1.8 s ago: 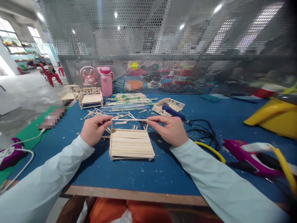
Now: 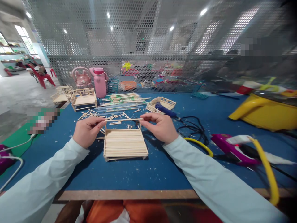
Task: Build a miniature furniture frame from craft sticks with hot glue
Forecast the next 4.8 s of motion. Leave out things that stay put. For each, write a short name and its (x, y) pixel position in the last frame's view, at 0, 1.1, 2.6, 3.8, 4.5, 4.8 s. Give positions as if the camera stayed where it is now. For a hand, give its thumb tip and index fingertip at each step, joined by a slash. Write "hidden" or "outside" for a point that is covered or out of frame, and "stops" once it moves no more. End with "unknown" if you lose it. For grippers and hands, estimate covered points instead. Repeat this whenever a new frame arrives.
scissors with red and yellow handles: (195, 142) (195, 142) (195, 142) (176, 145) (160, 177) (163, 184)
thin wooden craft stick: (124, 120) (124, 120) (123, 120) (129, 153) (136, 159) (139, 163)
left hand: (105, 122)/(106, 121) (106, 122)/(107, 121) (104, 122)/(106, 120) (134, 155)/(139, 151) (142, 161)/(146, 172) (142, 166)/(150, 175)
right hand: (140, 121)/(140, 118) (141, 119)/(140, 119) (144, 119)/(140, 119) (193, 155)/(179, 138) (159, 180)/(146, 155) (160, 186)/(145, 159)

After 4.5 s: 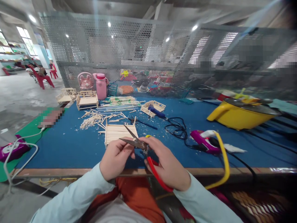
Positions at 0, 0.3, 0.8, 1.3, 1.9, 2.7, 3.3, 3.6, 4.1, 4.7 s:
scissors with red and yellow handles: (145, 148) (146, 150) (148, 152) (154, 147) (145, 150) (149, 148) (147, 155) (147, 156) (145, 155) (157, 143)
thin wooden craft stick: (131, 142) (133, 144) (132, 145) (131, 144) (128, 146) (129, 144) (131, 150) (132, 151) (131, 150) (130, 144)
left hand: (135, 142)/(137, 151) (135, 145)/(140, 153) (132, 147)/(132, 159) (132, 143)/(137, 148) (133, 147)/(137, 152) (132, 142)/(136, 148) (132, 149)/(136, 157) (132, 151)/(136, 161) (130, 151)/(135, 159) (131, 145)/(137, 142)
right hand: (147, 158)/(138, 140) (147, 161)/(137, 142) (150, 159)/(138, 148) (156, 157)/(143, 142) (146, 158)/(137, 142) (151, 157)/(139, 143) (151, 165)/(136, 146) (153, 168)/(135, 147) (150, 165)/(136, 146) (153, 149)/(152, 140)

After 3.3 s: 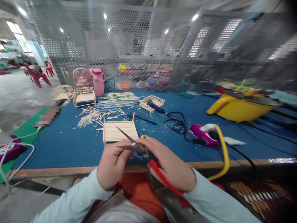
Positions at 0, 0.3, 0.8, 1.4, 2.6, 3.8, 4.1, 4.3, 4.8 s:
scissors with red and yellow handles: (146, 152) (146, 153) (144, 151) (156, 139) (161, 134) stops
thin wooden craft stick: (130, 147) (131, 148) (129, 147) (128, 141) (95, 107) (101, 117) stops
blue hot glue gun: (156, 107) (156, 107) (156, 107) (156, 107) (154, 106) (157, 101) (156, 102) (157, 102) (159, 95)
left hand: (131, 146)/(135, 154) (131, 148)/(135, 158) (129, 148)/(134, 156) (130, 142)/(136, 139) (96, 109)/(98, 108) (105, 118)/(103, 122) stops
right hand: (150, 161)/(135, 143) (153, 164)/(134, 144) (149, 161)/(134, 142) (152, 145)/(151, 135) (156, 111)/(155, 105) (159, 105)/(163, 114) (159, 106)/(163, 115) (160, 106)/(164, 115) (160, 98)/(165, 108)

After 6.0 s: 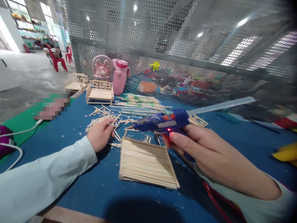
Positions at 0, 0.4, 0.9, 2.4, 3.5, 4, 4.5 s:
thin wooden craft stick: (115, 121) (115, 120) (114, 119) (176, 157) (149, 133) (153, 133) (152, 132)
blue hot glue gun: (163, 122) (168, 122) (181, 118) (201, 126) stops
left hand: (113, 125)/(117, 122) (113, 125)/(117, 121) (112, 124)/(118, 120) (146, 151)/(167, 146) (111, 128)/(126, 123) (114, 131)/(128, 127) (115, 133)/(128, 128)
right hand: (169, 132)/(184, 151) (170, 134)/(190, 156) (183, 129)/(182, 138) (192, 160)/(190, 157) (175, 138)/(171, 138) (178, 137)/(179, 139) (181, 136)/(177, 137)

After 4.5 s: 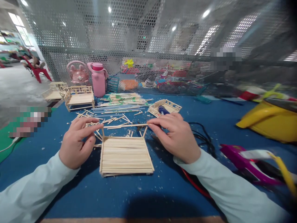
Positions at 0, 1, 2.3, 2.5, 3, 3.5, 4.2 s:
left hand: (92, 133)/(105, 126) (92, 133)/(106, 125) (94, 123)/(93, 125) (93, 123)/(94, 122) (88, 131)/(103, 125) (89, 131)/(103, 126) (96, 131)/(99, 114)

